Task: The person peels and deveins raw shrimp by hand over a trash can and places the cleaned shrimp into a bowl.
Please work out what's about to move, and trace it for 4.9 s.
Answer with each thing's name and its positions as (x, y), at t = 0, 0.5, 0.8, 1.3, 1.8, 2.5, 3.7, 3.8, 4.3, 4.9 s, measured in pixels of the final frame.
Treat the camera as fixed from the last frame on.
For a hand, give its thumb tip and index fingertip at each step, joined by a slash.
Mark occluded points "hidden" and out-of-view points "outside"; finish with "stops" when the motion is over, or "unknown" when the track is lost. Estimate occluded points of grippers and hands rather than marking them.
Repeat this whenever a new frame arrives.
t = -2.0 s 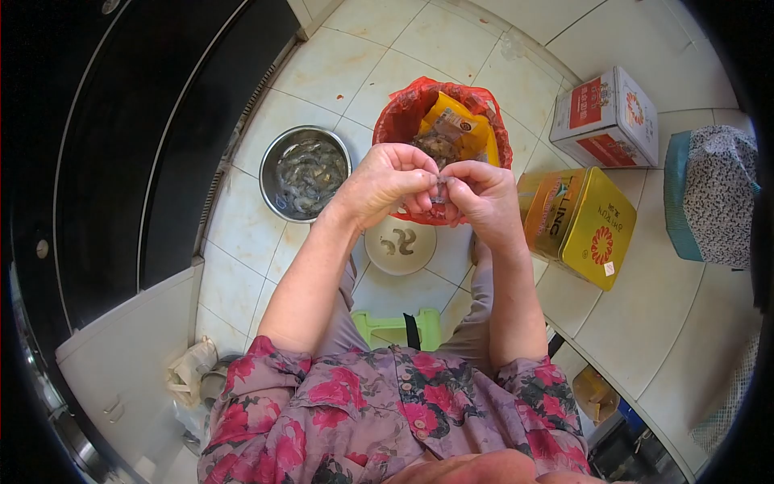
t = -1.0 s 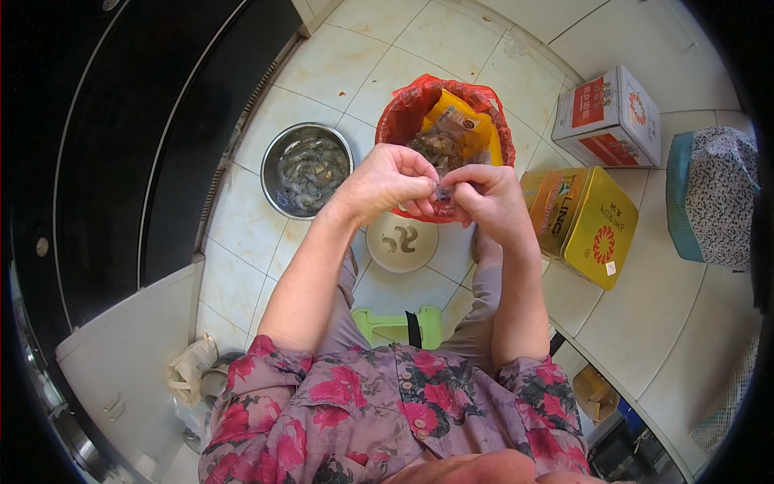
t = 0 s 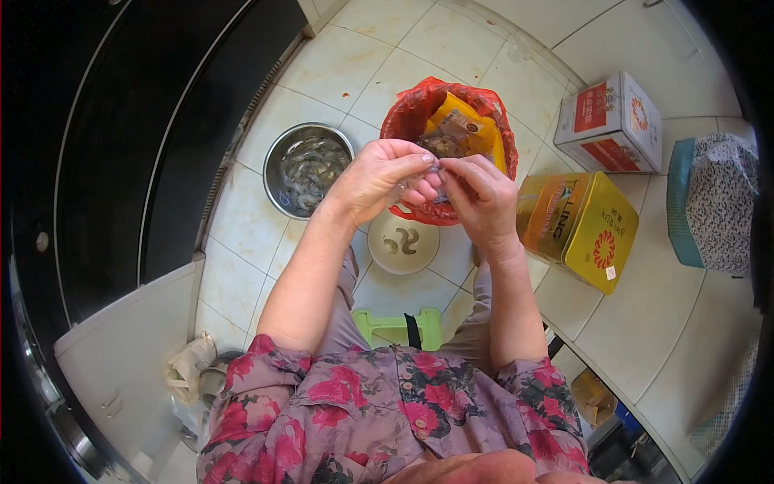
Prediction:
raw grey shrimp: (433, 171) (432, 171) (432, 174) (437, 172) (437, 170) (420, 165) (461, 155) (458, 155) (453, 150) (449, 157)
left hand: (431, 156)/(436, 163) (432, 157)/(438, 154) (434, 158)/(440, 157) (432, 158)/(435, 163) (431, 158)/(433, 160) (419, 126)/(441, 144) (447, 162)/(458, 145) (446, 164)/(458, 146) (440, 160)/(446, 136) (441, 148)/(447, 145)
right hand: (445, 176)/(445, 162) (444, 177)/(446, 167) (446, 178)/(449, 172) (451, 178)/(453, 173) (455, 177)/(457, 172) (481, 159)/(480, 158) (491, 154)/(484, 149) (484, 155)/(476, 150) (475, 161)/(471, 149) (456, 171)/(450, 163)

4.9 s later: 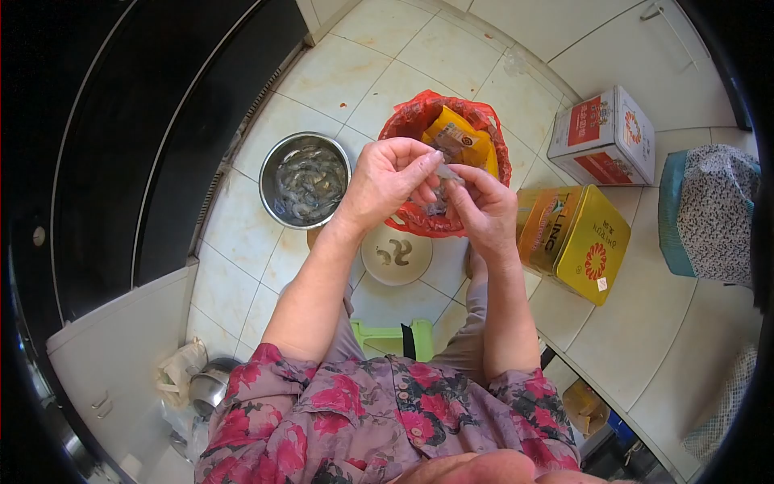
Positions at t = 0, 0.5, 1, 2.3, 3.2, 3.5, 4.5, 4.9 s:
left hand: (437, 162)/(443, 159) (441, 177)/(444, 168) (435, 180)/(438, 172) (432, 184)/(445, 175) (439, 181)/(446, 174) (433, 176)/(441, 170) (442, 173)/(447, 170) (440, 170)/(447, 157)
right hand: (451, 185)/(445, 176) (449, 188)/(451, 172) (447, 191)/(450, 183) (453, 191)/(449, 192) (450, 192)/(452, 188) (445, 189)/(448, 183) (447, 181)/(444, 180) (458, 171)/(451, 170)

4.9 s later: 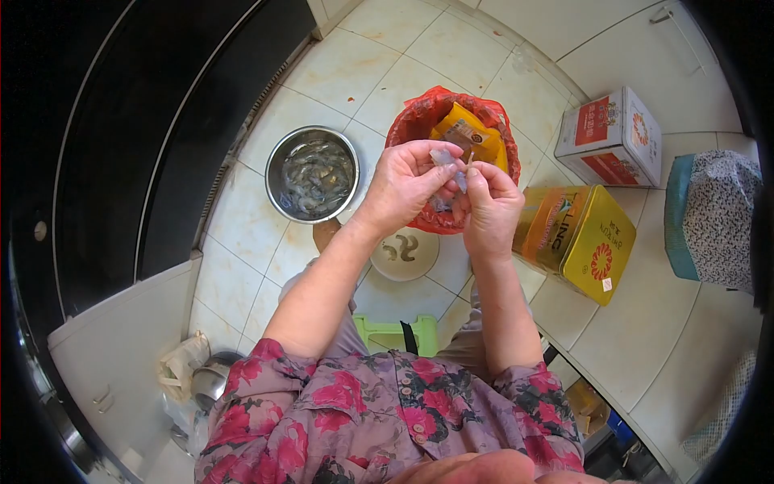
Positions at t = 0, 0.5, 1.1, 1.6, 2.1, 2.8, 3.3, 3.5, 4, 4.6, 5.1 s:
raw grey shrimp: (451, 166) (472, 163) (463, 166) (472, 195) (440, 143) (438, 154) (448, 166) (450, 172) (445, 161) stops
wooden toothpick: (470, 157) (492, 155) (487, 160) (492, 159) hidden hidden hidden hidden hidden hidden hidden
left hand: (454, 167)/(461, 154) (452, 162)/(463, 149) (450, 165)/(460, 151) (465, 198)/(477, 188) (439, 146)/(451, 148) (427, 140)/(448, 149) (443, 168)/(453, 164) (444, 174)/(453, 170) (442, 157)/(450, 153) stops
right hand: (471, 168)/(464, 167) (493, 165)/(485, 162) (491, 168)/(481, 164) (496, 169)/(486, 165) (503, 163)/(495, 160) (492, 166)/(496, 153) (448, 184)/(453, 170) (448, 186)/(450, 177) (489, 168)/(484, 163) (490, 164)/(490, 160) (480, 168)/(487, 167)

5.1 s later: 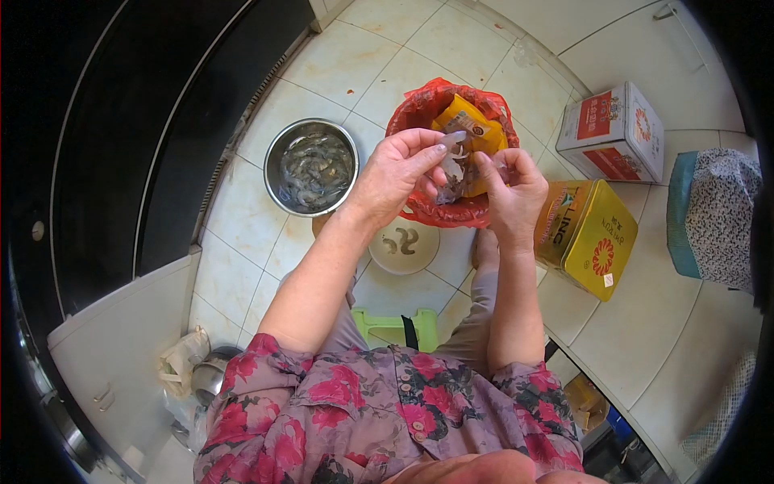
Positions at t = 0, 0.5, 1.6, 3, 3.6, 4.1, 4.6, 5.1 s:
raw grey shrimp: (449, 154) (456, 156) (439, 145) (454, 157) (454, 158) (463, 156) (464, 154) (468, 149)
left hand: (442, 149)/(449, 142) (451, 161)/(457, 155) (443, 152)/(442, 144) (448, 164)/(451, 152) (448, 159)/(452, 149) (452, 160)/(455, 147) (453, 154)/(460, 137) (454, 146)/(463, 133)
right hand: (482, 161)/(489, 159) (452, 174)/(457, 167) (474, 163)/(474, 160) (464, 178)/(464, 172) (470, 170)/(474, 166) (482, 172)/(490, 168) (489, 177)/(497, 169) (487, 178)/(498, 171)

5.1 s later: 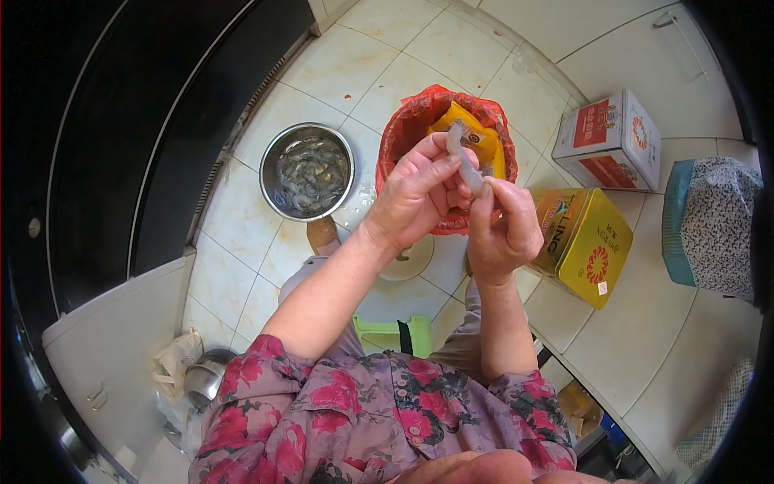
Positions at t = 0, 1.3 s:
left hand: (449, 155)/(459, 142) (465, 177)/(476, 162)
right hand: (482, 188)/(493, 181) (497, 172)/(485, 173)

